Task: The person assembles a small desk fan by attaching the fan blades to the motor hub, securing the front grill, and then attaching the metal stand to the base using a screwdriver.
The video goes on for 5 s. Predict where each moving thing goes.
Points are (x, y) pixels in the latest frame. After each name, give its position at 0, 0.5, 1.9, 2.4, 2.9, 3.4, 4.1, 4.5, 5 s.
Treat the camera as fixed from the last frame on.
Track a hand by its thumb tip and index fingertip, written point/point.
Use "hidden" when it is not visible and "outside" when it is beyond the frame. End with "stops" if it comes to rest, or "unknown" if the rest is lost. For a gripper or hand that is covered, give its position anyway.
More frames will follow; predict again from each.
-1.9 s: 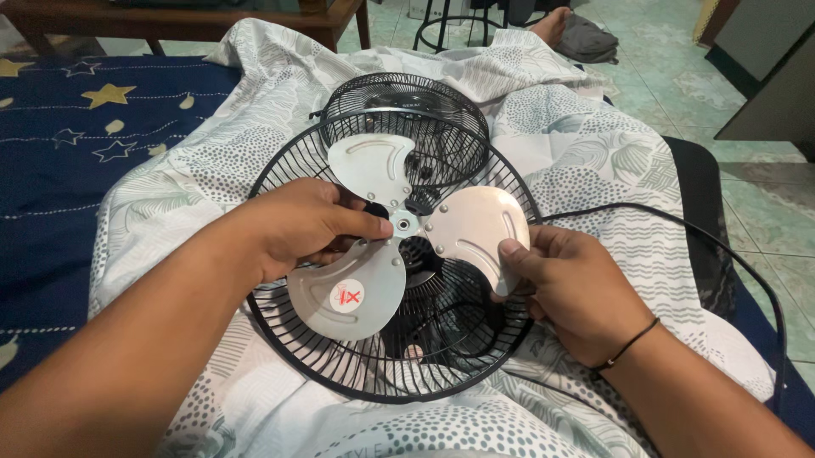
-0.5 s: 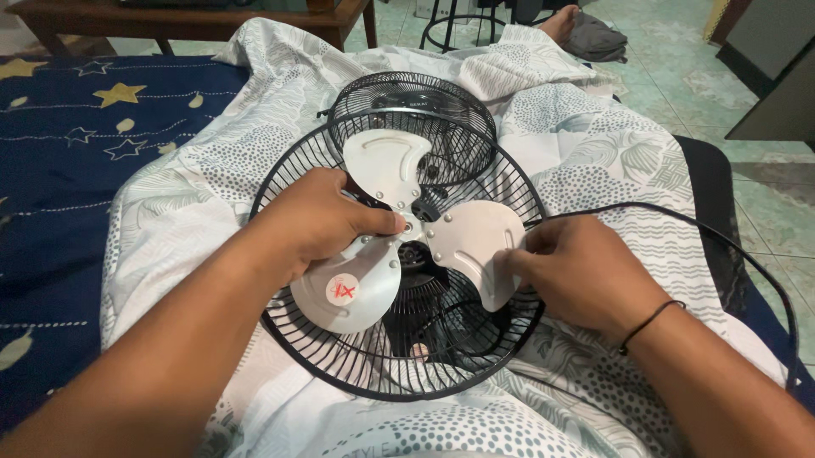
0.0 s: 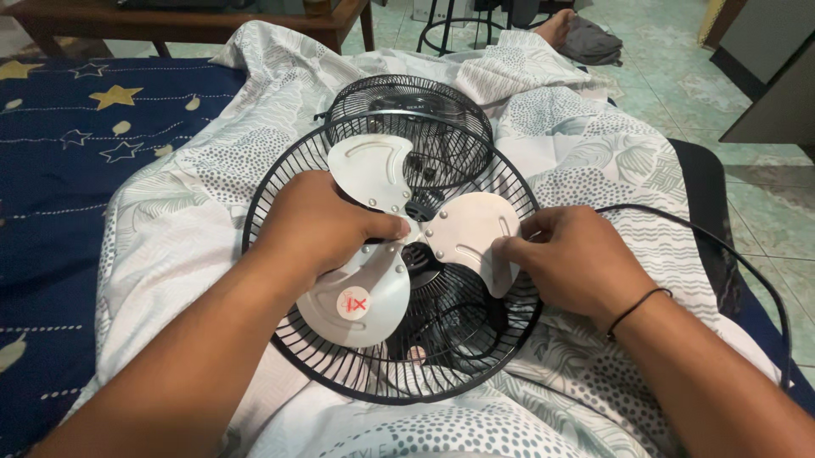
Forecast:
silver three-blade fan propeller: (407, 230) (405, 232) (395, 225) (388, 222) (383, 214) (387, 219) (390, 203) (395, 205) (400, 209)
black fan body with rear grill: (399, 262) (399, 262) (396, 258) (394, 252) (403, 252) (409, 252) stops
black-handled screwdriver: hidden hidden (466, 272) (561, 275) (501, 262) stops
left hand: (396, 235)/(383, 216) (397, 222)/(327, 181) (403, 231)/(382, 221) (395, 232)/(371, 223) (373, 214)/(356, 222) (373, 230)/(371, 230) (379, 199)/(380, 203) (388, 199)/(389, 202) (389, 206)/(394, 204)
right hand: (499, 247)/(521, 249) (508, 281)/(538, 291) (450, 312)/(508, 319) (559, 197)/(536, 212) (511, 194)/(506, 212) (511, 198)/(511, 222) (510, 199)/(516, 228) (508, 199)/(520, 229) (507, 203)/(515, 235)

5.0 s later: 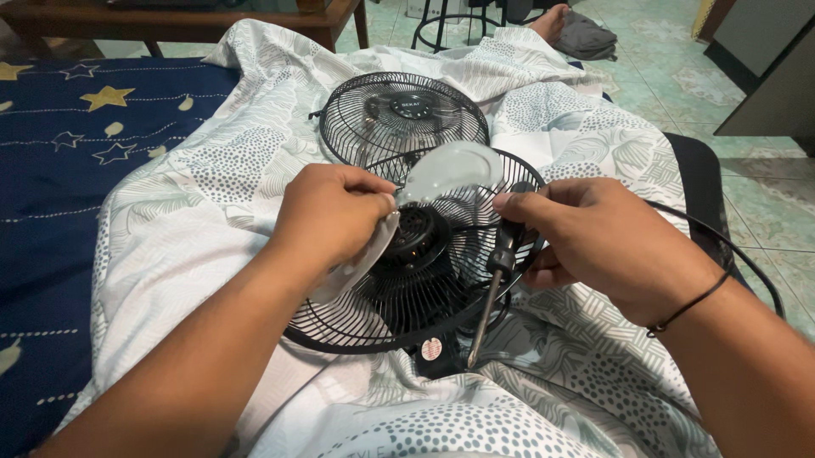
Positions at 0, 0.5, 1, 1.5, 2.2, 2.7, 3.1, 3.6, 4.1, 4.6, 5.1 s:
black-handled screwdriver: (500, 265) (499, 265) (552, 229) (597, 205) (493, 207) (466, 224) (461, 227) (460, 237) (452, 234) stops
left hand: (385, 205)/(389, 203) (388, 206)/(394, 198) (403, 217)/(399, 206) (401, 216)/(390, 189) (395, 213)/(389, 197) stops
right hand: (503, 199)/(511, 231) (498, 193)/(506, 235) (574, 145)/(579, 170) (673, 126)/(668, 146) (526, 208)/(540, 179) (483, 236)/(510, 202) (476, 241)/(503, 205) (464, 262)/(503, 237) (453, 267)/(477, 235) (455, 259)/(475, 234) (462, 259)/(479, 229)

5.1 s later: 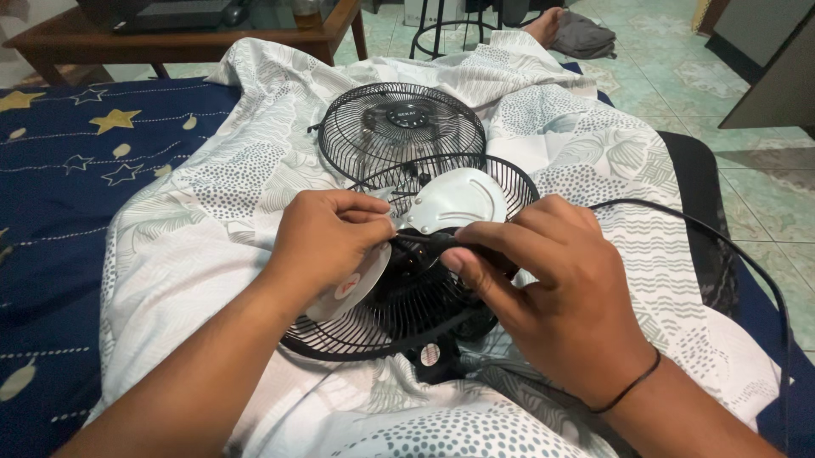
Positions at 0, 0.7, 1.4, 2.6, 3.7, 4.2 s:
black-handled screwdriver: (439, 243) (436, 256) (442, 248) (437, 246) (445, 219) (434, 238)
right hand: (451, 267)/(468, 237) (452, 286)/(467, 243) (450, 266)/(484, 258) (448, 268)/(493, 286) (442, 228)/(466, 235) (434, 261)/(466, 269)

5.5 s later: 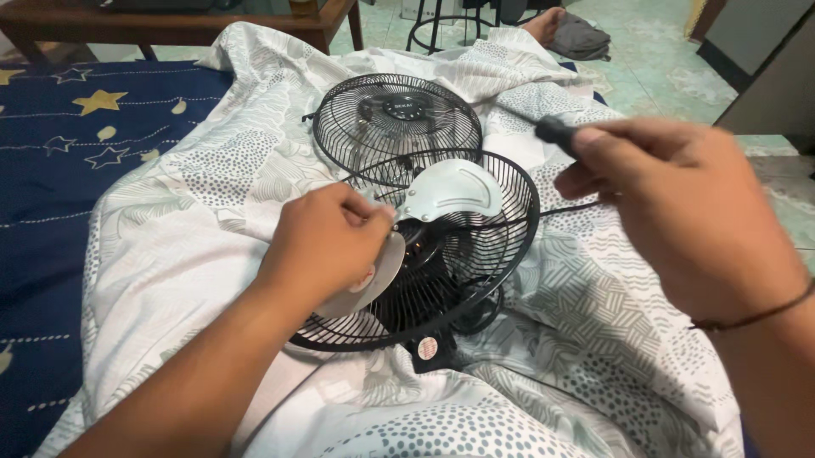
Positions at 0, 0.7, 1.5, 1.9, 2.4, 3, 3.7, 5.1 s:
silver three-blade fan propeller: (400, 216) (396, 220) (379, 202) (378, 225) stops
black fan body with rear grill: (414, 253) (410, 255) (383, 234) (383, 249) stops
black-handled screwdriver: (555, 132) (548, 157) (517, 181) (514, 177) (507, 205) (503, 206) (494, 204) (490, 212)
left hand: (383, 221)/(370, 230) (312, 234)/(277, 241) (237, 183)/(225, 185) (241, 200)/(240, 181) (231, 190)/(232, 173) (232, 193)/(234, 178) stops
right hand: (586, 142)/(571, 151) (519, 188)/(515, 195) (509, 210)/(502, 210) (503, 210)/(505, 192) (509, 245)/(490, 237) (501, 244)/(482, 230) (500, 241)/(480, 210) (507, 248)/(494, 246)

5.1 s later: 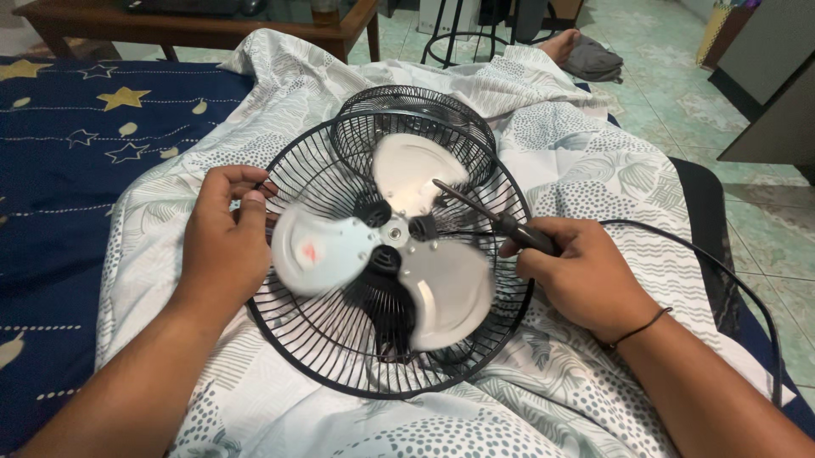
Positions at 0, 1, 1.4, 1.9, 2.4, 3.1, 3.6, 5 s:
black front grill with Sekai badge: (414, 140) (414, 140) (414, 140) (413, 141) (412, 135) (420, 34) outside (413, 188)
black-handled screwdriver: (506, 225) (554, 134) (527, 175) (500, 216) stops
left hand: (255, 193)/(263, 181) (255, 195)/(259, 176) (253, 196)/(268, 185) (288, 115)/(298, 116) (340, 135)/(348, 140) (318, 45)/(331, 29) (279, 18)/outside (234, 181)/(268, 187)
right hand: (520, 262)/(507, 259) (562, 168)/(553, 174) (539, 195)/(558, 204) (490, 147)/(487, 182) (486, 144)/(487, 177) (539, 54)/(523, 60) outside/(559, 12) (560, 190)/(559, 228)

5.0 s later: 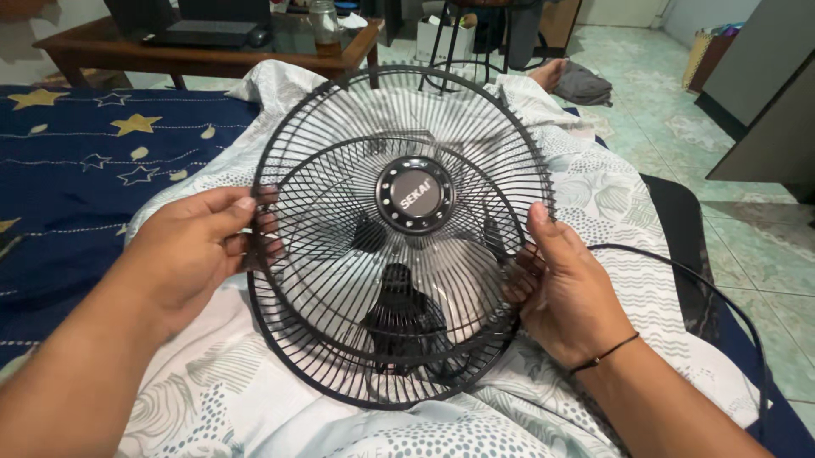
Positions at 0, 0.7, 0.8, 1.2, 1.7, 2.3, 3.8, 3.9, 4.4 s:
black front grill with Sekai badge: (407, 204) (372, 203) (375, 215) (397, 209) (397, 236) (390, 237) (399, 246) (403, 230) (404, 241)
left hand: (247, 199)/(276, 204) (214, 167)/(243, 163) (219, 163)/(247, 158) (252, 134)/(270, 127) (267, 155)/(278, 154) (282, 154)/(290, 156) (284, 190)/(273, 225) (289, 178)/(277, 215) (310, 224)/(290, 240)
right hand: (540, 205)/(541, 239) (548, 188)/(522, 178) (549, 179)/(526, 167) (526, 163)/(526, 155) (490, 193)/(503, 198) (479, 199)/(509, 208) (474, 208)/(509, 199) (481, 193)/(509, 202) (484, 205)/(519, 200)

